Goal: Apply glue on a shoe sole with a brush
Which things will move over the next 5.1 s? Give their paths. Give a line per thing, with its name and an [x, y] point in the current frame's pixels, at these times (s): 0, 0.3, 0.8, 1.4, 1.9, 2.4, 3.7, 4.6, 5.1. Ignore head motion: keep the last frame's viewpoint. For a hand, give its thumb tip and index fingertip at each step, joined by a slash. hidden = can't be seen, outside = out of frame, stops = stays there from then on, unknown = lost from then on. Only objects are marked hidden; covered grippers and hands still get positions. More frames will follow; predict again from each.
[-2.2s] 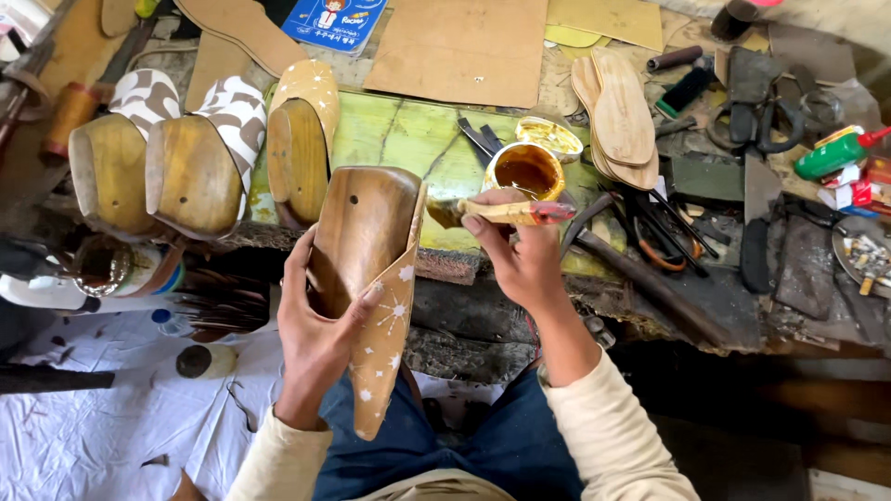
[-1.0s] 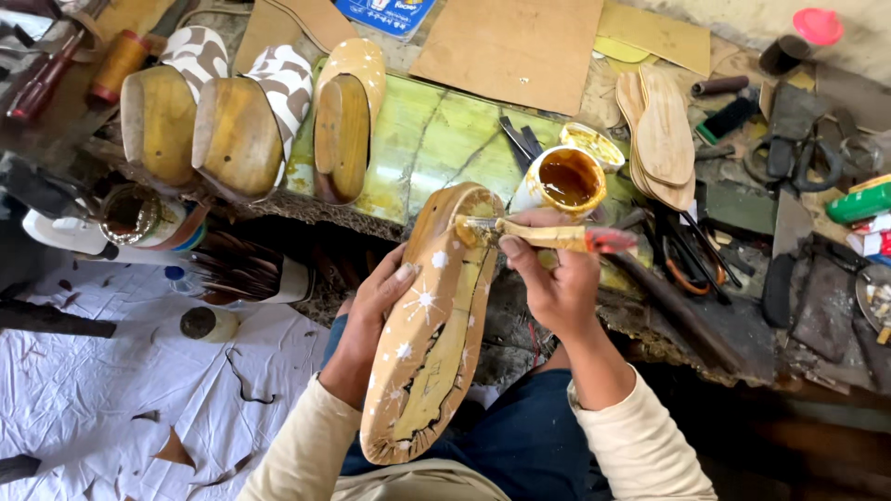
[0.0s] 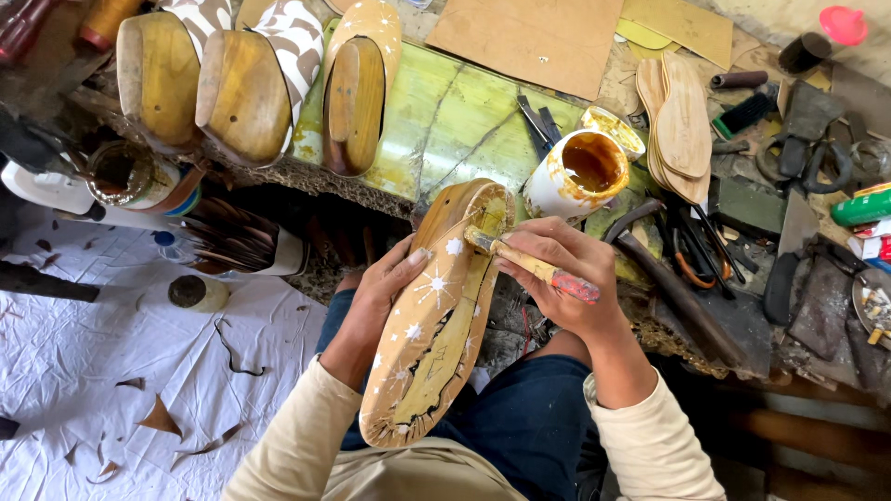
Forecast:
tan star-patterned shoe on wooden last: [437, 312] [435, 314] [433, 305] [429, 289] [450, 302] [445, 305] [431, 310] [438, 302] [439, 304]
wooden glue brush with red tip: [532, 266] [522, 289] [519, 269] [650, 167] [572, 228] [550, 245] [520, 313] [530, 287] [539, 275]
left hand: [437, 254]/[439, 226] [433, 254]/[437, 229] [440, 246]/[448, 227] [417, 234]/[426, 209] [442, 249]/[449, 219] [439, 259]/[444, 227] [427, 256]/[432, 232] stops
right hand: [494, 255]/[499, 243] [485, 282]/[483, 267] [481, 294]/[483, 285] [624, 181]/[638, 172] [541, 233]/[534, 220] [508, 237]/[521, 227] [487, 320]/[482, 314] [497, 284]/[499, 267] [494, 271]/[507, 258]

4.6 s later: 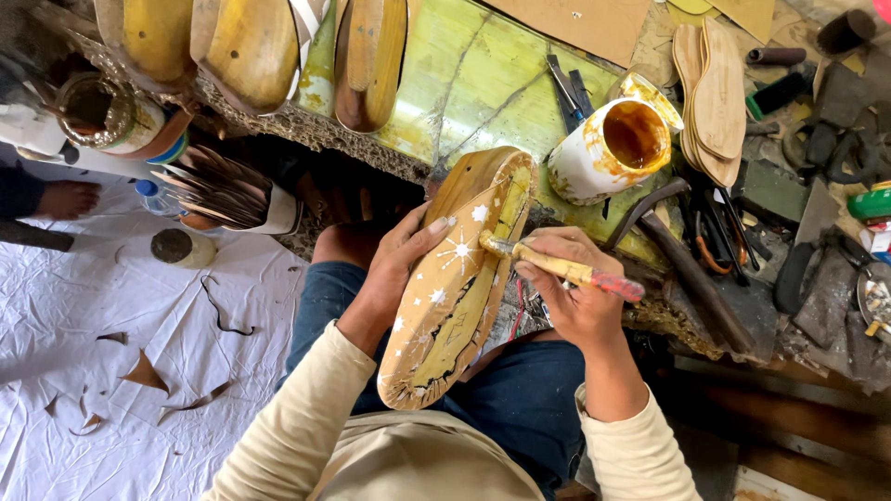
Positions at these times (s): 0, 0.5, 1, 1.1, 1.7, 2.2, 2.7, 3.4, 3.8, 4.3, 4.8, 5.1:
tan star-patterned shoe on wooden last: [457, 277] [458, 279] [459, 277] [459, 277] [457, 270] [464, 280] [460, 278] [456, 275] [453, 269] [461, 237] [476, 228] [473, 230]
wooden glue brush with red tip: [560, 267] [569, 255] [550, 292] [549, 298] [566, 308] [601, 231] [577, 247] [551, 284] [666, 241] [719, 146] [564, 272] [561, 269]
left hand: [450, 223]/[450, 197] [453, 228]/[452, 196] [450, 228]/[448, 196] [451, 228]/[447, 196] [443, 224]/[442, 189] [448, 230]/[450, 196] [443, 228]/[443, 195] [440, 227]/[440, 196] [430, 221]/[424, 195] [437, 205]/[427, 171] [447, 194]/[431, 160] [447, 197]/[429, 161]
right hand: [524, 261]/[528, 244] [521, 248]/[535, 234] [505, 288]/[520, 270] [507, 290]/[520, 268] [520, 317]/[518, 315] [554, 225]/[567, 210] [526, 242]/[546, 226] [515, 280]/[516, 258] [566, 250]/[576, 238] [693, 158]/[715, 165] [528, 256]/[527, 240] [508, 272]/[516, 253]

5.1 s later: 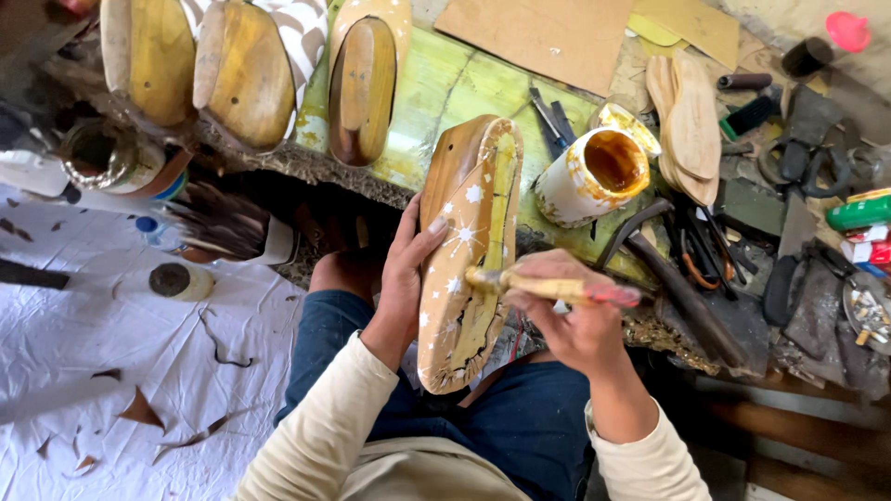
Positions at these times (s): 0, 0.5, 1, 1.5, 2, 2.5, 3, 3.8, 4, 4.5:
wooden glue brush with red tip: [553, 288] [547, 307] [527, 356] [553, 288] [545, 333] [547, 295] [540, 320] [531, 348] [525, 368] [499, 410]
right hand: [503, 293]/[509, 275] [509, 307]/[509, 284] [494, 352]/[485, 343] [508, 288]/[516, 272] [505, 341]/[532, 309] [512, 311]/[512, 296] [499, 309]/[507, 287] [484, 343]/[489, 322] [480, 359]/[482, 343] [452, 410]/[462, 386]

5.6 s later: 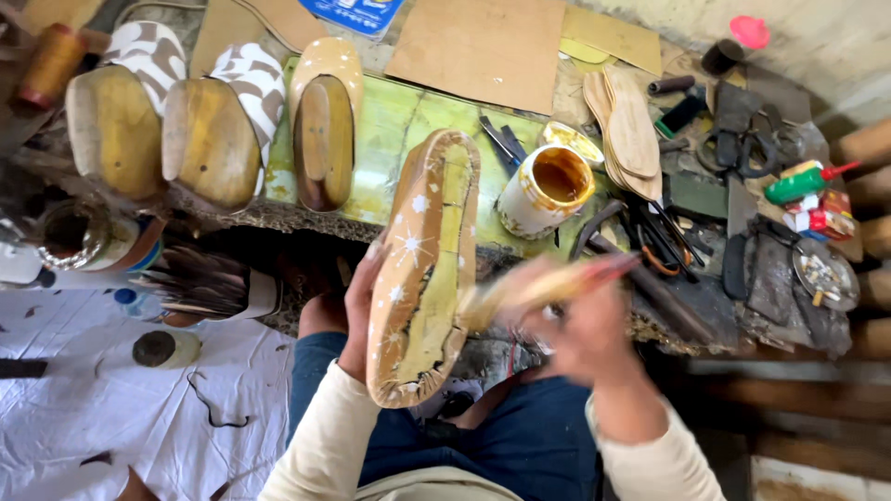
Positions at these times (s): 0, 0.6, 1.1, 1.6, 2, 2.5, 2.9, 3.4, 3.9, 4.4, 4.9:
tan star-patterned shoe on wooden last: [423, 267] [419, 262] [429, 253] [430, 257] [429, 259] [431, 263] [432, 264] [436, 263] [438, 272] [418, 309] [369, 423]
wooden glue brush with red tip: [547, 288] [622, 156] [509, 323] [489, 365] [486, 367] [495, 406] [493, 388] [500, 384] [504, 414] [540, 378] [473, 381]
left hand: [381, 249]/[396, 224] [376, 236]/[418, 228] [400, 227]/[410, 207] [391, 228]/[387, 210] [391, 232]/[390, 211] [393, 234]/[388, 218] [394, 234]/[387, 221] [399, 232]/[387, 221] [405, 237]/[395, 224] [394, 277]/[396, 249] [330, 366]/[367, 355]
right hand: [512, 308]/[510, 301] [594, 169]/[602, 159] [463, 335]/[468, 308] [452, 370]/[445, 347] [451, 373]/[440, 354] [449, 403]/[438, 394] [452, 393]/[441, 380] [460, 391]/[456, 371] [463, 411]/[447, 401] [478, 393]/[483, 360] [436, 401]/[439, 394]

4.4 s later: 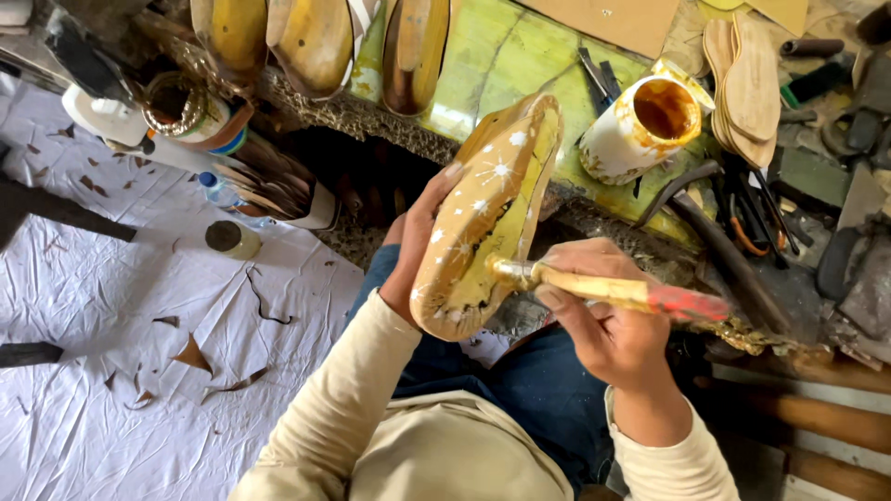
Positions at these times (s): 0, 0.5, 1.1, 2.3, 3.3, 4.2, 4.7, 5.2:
tan star-patterned shoe on wooden last: [484, 218] [412, 319] [362, 259] [396, 213] [381, 217] [378, 228] stops
wooden glue brush with red tip: [607, 291] [526, 296] [465, 263] [779, 48] [456, 203] [447, 214] [442, 216] [451, 205]
left hand: [472, 173]/[474, 157] [388, 255]/[422, 258] [308, 202]/[343, 195] [308, 176]/[392, 154] [334, 185]/[382, 145] [327, 196]/[389, 159] [330, 195]/[389, 157] [331, 181]/[390, 144]
right hand: [537, 293]/[549, 264] [485, 305]/[488, 301] [431, 259]/[438, 256] [720, 71]/[748, 61] [415, 197]/[428, 181] [408, 210]/[418, 187] [399, 213]/[410, 192] [417, 203]/[417, 189]

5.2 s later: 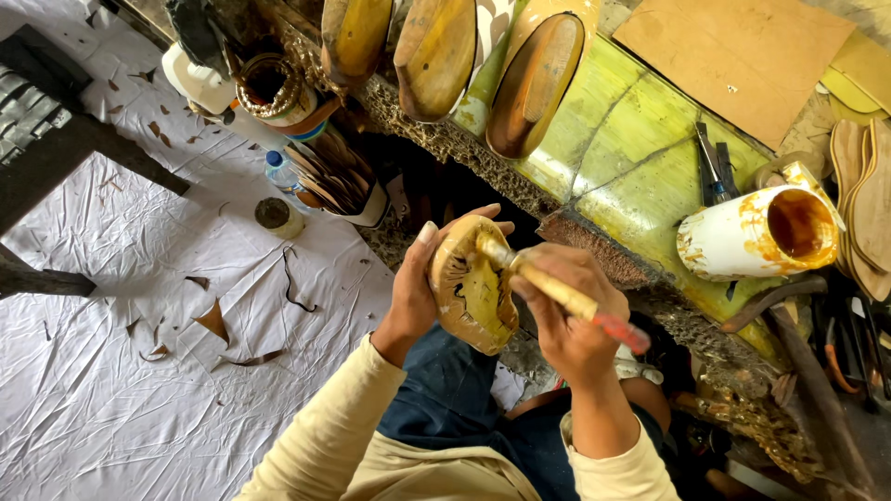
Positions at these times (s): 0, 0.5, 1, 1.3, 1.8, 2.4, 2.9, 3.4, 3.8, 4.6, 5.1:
tan star-patterned shoe on wooden last: [472, 285] [479, 280] [479, 274] [481, 276] [476, 286] [465, 292] [483, 259] [474, 261] [457, 253] [470, 289] [520, 327]
wooden glue brush with red tip: [560, 291] [542, 296] [533, 305] [544, 293] [548, 305] [554, 306] [575, 272] [540, 272] [522, 294] outside outside
left hand: [430, 228]/[496, 200] [445, 222]/[506, 196] [445, 213]/[509, 193] [450, 220]/[514, 196] [439, 229]/[507, 208] [421, 245]/[492, 216] [433, 213]/[497, 189] [426, 213]/[491, 235] [405, 214]/[461, 205] [434, 224]/[485, 224] [513, 252]/[489, 270]
right hand: [521, 278]/[525, 264] [501, 282]/[504, 263] [494, 291]/[492, 271] [496, 284]/[506, 263] [504, 281]/[515, 267] [505, 285]/[523, 268] [531, 255]/[537, 249] [502, 263]/[502, 235] [496, 273]/[497, 259] outside [880, 255]/outside

